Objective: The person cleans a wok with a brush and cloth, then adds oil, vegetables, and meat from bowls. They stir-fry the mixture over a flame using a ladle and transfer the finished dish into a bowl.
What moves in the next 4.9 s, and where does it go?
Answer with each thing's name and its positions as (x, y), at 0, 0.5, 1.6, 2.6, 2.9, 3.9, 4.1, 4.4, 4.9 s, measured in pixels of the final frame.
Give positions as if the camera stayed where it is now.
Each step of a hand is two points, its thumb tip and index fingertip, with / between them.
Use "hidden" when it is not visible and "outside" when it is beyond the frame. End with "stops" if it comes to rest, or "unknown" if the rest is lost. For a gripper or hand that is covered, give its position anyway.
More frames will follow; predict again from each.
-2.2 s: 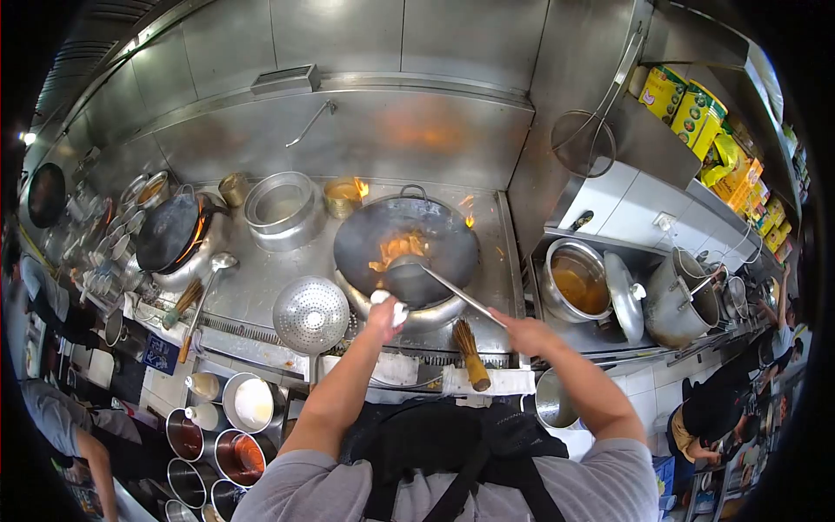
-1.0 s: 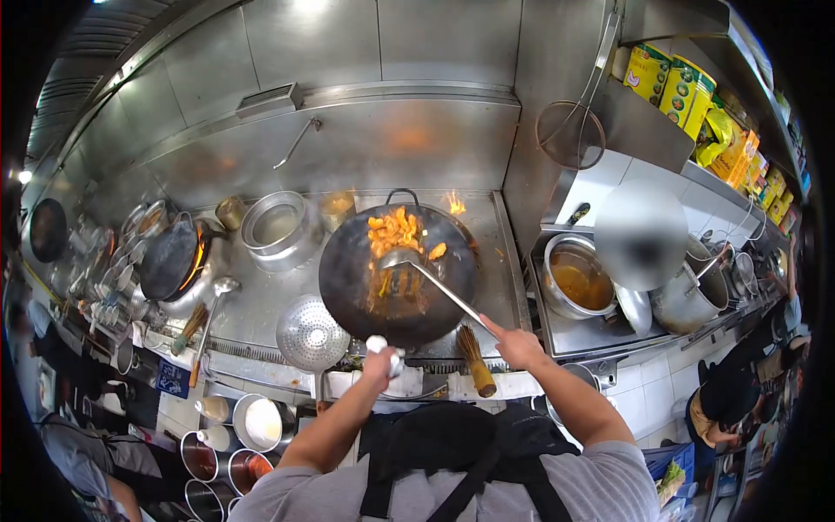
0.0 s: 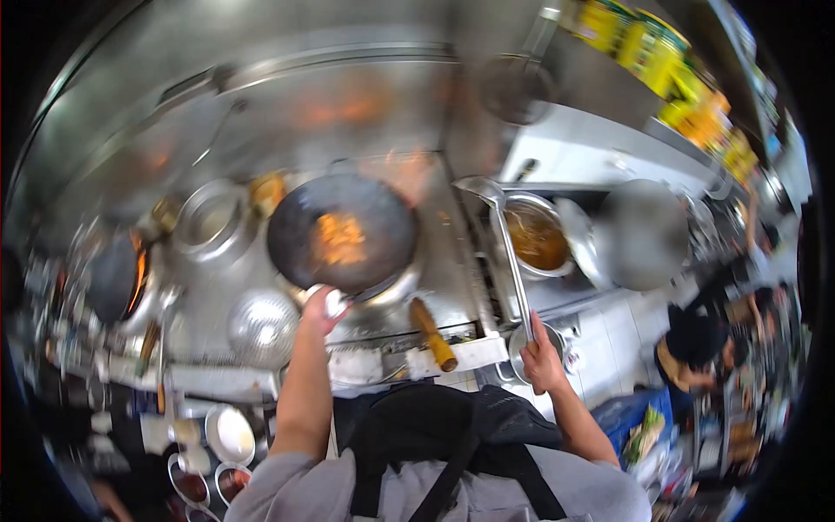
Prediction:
large black wok: (342, 238) (332, 246) (329, 268) (300, 243) (316, 265) outside outside outside outside
long metal ladle with wooden grip: (509, 248) (402, 295) (380, 278) (393, 192) (349, 306) (302, 494) outside outside outside
white cloth: (327, 300) (335, 307) (333, 347) (313, 328) (319, 319) outside outside outside outside
orange stir-fried food pieces: (341, 239) (326, 268) (321, 235) (295, 224) (307, 261) outside outside outside outside
left hand: (332, 283)/(334, 282) (335, 296)/(339, 296) (337, 332)/(338, 329) (320, 322)/(313, 313) (328, 312)/(328, 312) outside outside outside outside
right hand: (524, 352)/(538, 312) (493, 336)/(468, 307) (467, 335)/(440, 301) (440, 321)/(437, 265) (387, 328)/(377, 314) (344, 444)/(316, 448) outside outside outside

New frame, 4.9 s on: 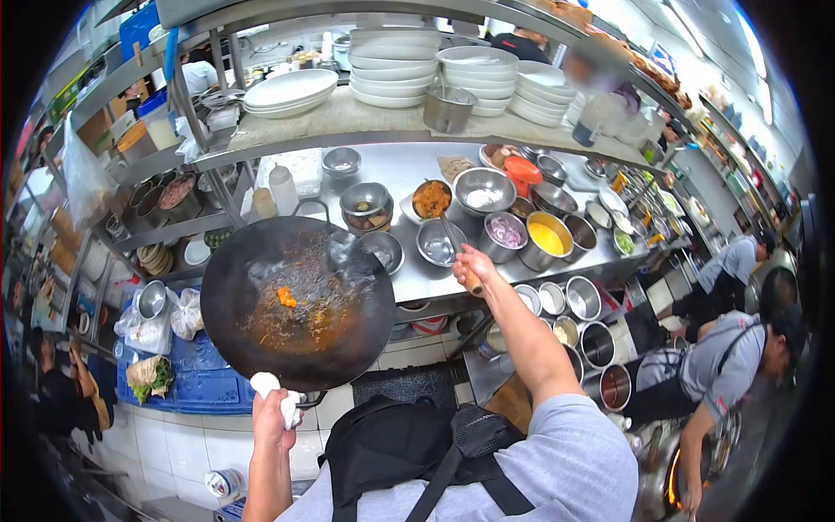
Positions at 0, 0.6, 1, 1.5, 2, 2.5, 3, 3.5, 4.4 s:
large black wok: (299, 303) (284, 319) (283, 313) (289, 298) (281, 283) (289, 287) (312, 293) (317, 289) (508, 330)
long metal ladle with wooden grip: (449, 235) (466, 229) (469, 225) (469, 220) (390, 271) (345, 336) (453, 247) (465, 217) (552, 417)
white cloth: (277, 397) (304, 424) (306, 420) (302, 399) (300, 369) (309, 357) (317, 380) (321, 387) (427, 363)
left hand: (282, 387)/(279, 383) (305, 408)/(308, 409) (307, 406)/(310, 407) (298, 385)/(306, 386) (307, 360)/(298, 356) (314, 350)/(304, 346) (321, 365)/(321, 367) (330, 377)/(326, 373) (444, 367)/(444, 365)
right hand: (457, 254)/(459, 240) (479, 274)/(480, 249) (493, 276)/(488, 246) (486, 271)/(487, 240) (449, 318)/(432, 283) (414, 350)/(384, 333) (495, 294)/(480, 264) (483, 262)/(482, 234) outside/(547, 489)

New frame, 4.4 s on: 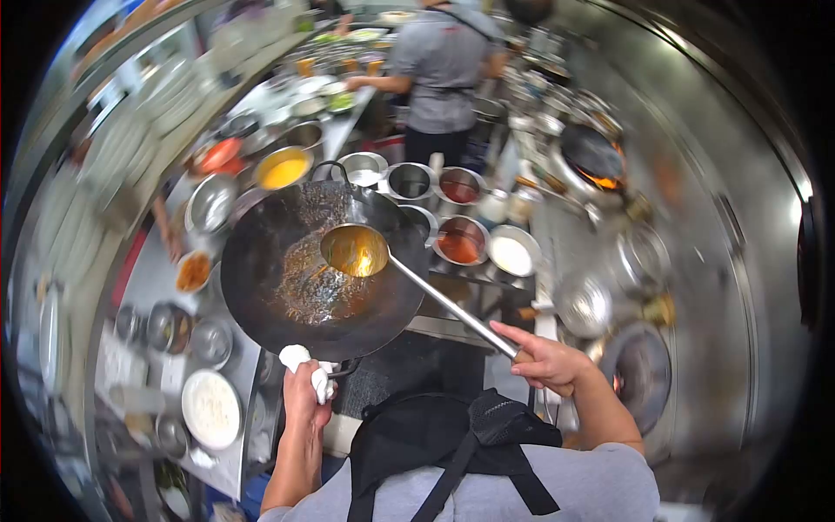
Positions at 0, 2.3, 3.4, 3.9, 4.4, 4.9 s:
large black wok: (324, 270) (640, 378) stops
long metal ladle with wooden grip: (420, 283) (670, 308) (683, 297) (691, 290) (648, 380) (669, 376)
white cloth: (308, 369) (548, 334) stops
left hand: (314, 360)/(313, 358) (649, 295)/(645, 300) unknown
right hand: (515, 373)/(497, 321) (659, 334)/(671, 321) unknown

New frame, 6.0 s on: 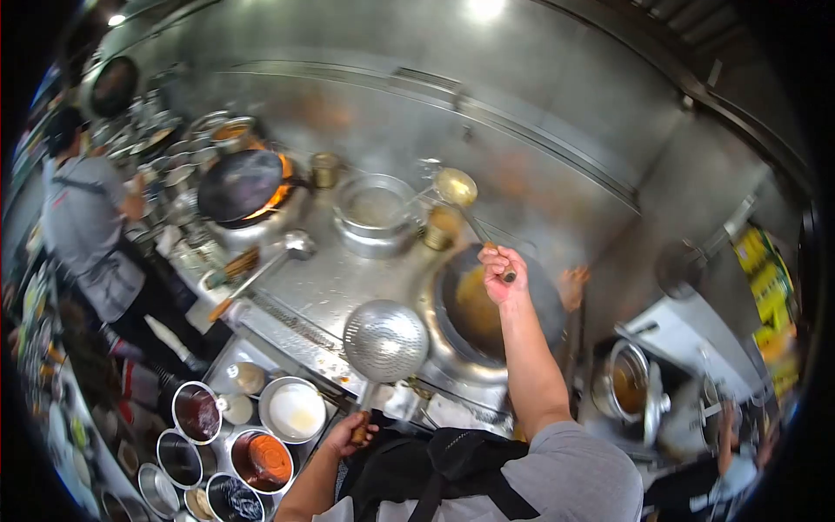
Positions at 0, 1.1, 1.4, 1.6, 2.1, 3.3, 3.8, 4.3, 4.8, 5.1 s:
long metal ladle with wooden grip: (476, 227) (588, 333) (576, 316) (568, 321) (531, 329) (534, 283) (521, 286) (540, 311) (491, 323) (445, 301)
bamboo wok brush: (519, 420) (519, 420) (519, 420) (519, 420) (519, 420) (520, 325) (509, 318) (518, 306) (529, 292) (527, 295)
large perforated metal skimmer: (385, 342) (482, 283) (476, 269) (426, 270) (379, 337) (386, 334) stops
left hand: (359, 411)/(366, 411) (499, 362)/(490, 353) (475, 366)/(460, 344) (436, 390)/(420, 370) (372, 414)/(363, 400) (544, 232)/(541, 244) (547, 216)/(539, 216) (580, 310)/(576, 304) (438, 314)/(437, 325) (362, 275)/(371, 289)
right hand: (503, 244)/(496, 245) (570, 386)/(578, 358) (587, 363)/(580, 340) (563, 380)/(570, 350) (528, 386)/(537, 357) (535, 336)/(534, 322) (525, 330)/(522, 320) (529, 346)/(525, 331) (543, 330)/(552, 297) (527, 336)/(536, 306)

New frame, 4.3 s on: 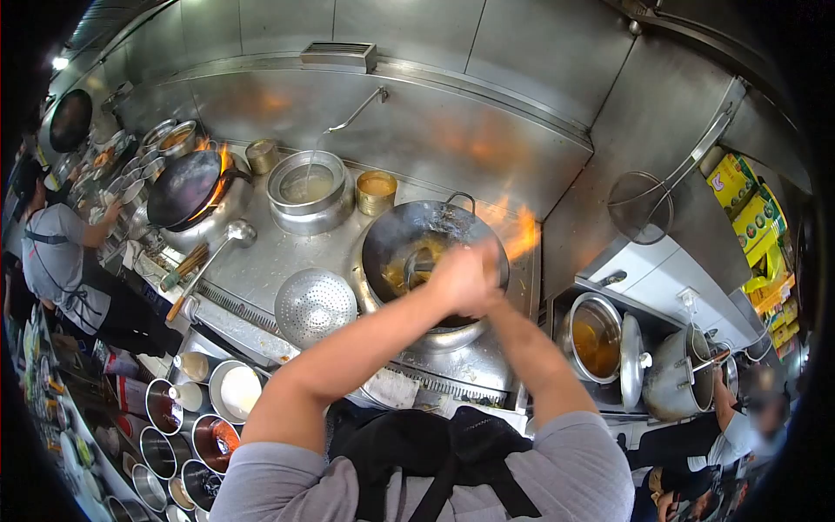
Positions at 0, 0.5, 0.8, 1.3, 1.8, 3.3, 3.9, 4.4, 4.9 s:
long metal ladle with wooden grip: (433, 269) (362, 287) (336, 268) (380, 240) (544, 397) (489, 348) stops
white cloth: (339, 376) (339, 376) (339, 376) (339, 376) hidden (294, 380) (385, 311) (359, 274) (361, 274)
bamboo wok brush: (439, 265) (442, 248) (446, 252) (497, 321) (576, 405) (403, 282) (421, 301) (415, 292) (407, 258)
left hand: (483, 263)/(478, 257) (305, 283)/(309, 295) (255, 255)/(264, 266) (299, 201)/(310, 217) (543, 440)/(552, 442) (300, 369)/(298, 362) (392, 302)/(379, 300) (368, 279)/(348, 270) (370, 280)/(350, 270)
right hand: (462, 307)/(459, 291) (466, 289)/(474, 251) (452, 297)/(462, 263) (499, 362)/(517, 327) (559, 442)/(584, 418) (419, 284)/(421, 277) (438, 304)/(436, 290) (429, 293)/(431, 282) (424, 273)/(431, 263)

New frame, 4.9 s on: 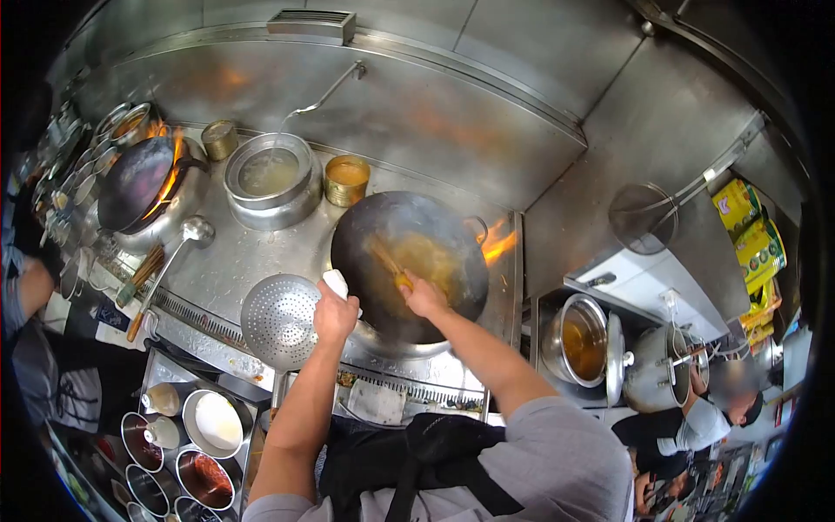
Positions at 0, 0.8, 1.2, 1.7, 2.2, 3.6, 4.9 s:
bamboo wok brush: (390, 265) (419, 294) (429, 253) (469, 262) (403, 316) (431, 231) (516, 359)
right hand: (409, 282)/(416, 268) (443, 307)/(444, 291) (433, 270)/(443, 266) (481, 278)/(481, 263) (416, 320)/(415, 301) (443, 258)/(451, 254) (524, 374)/(527, 365)

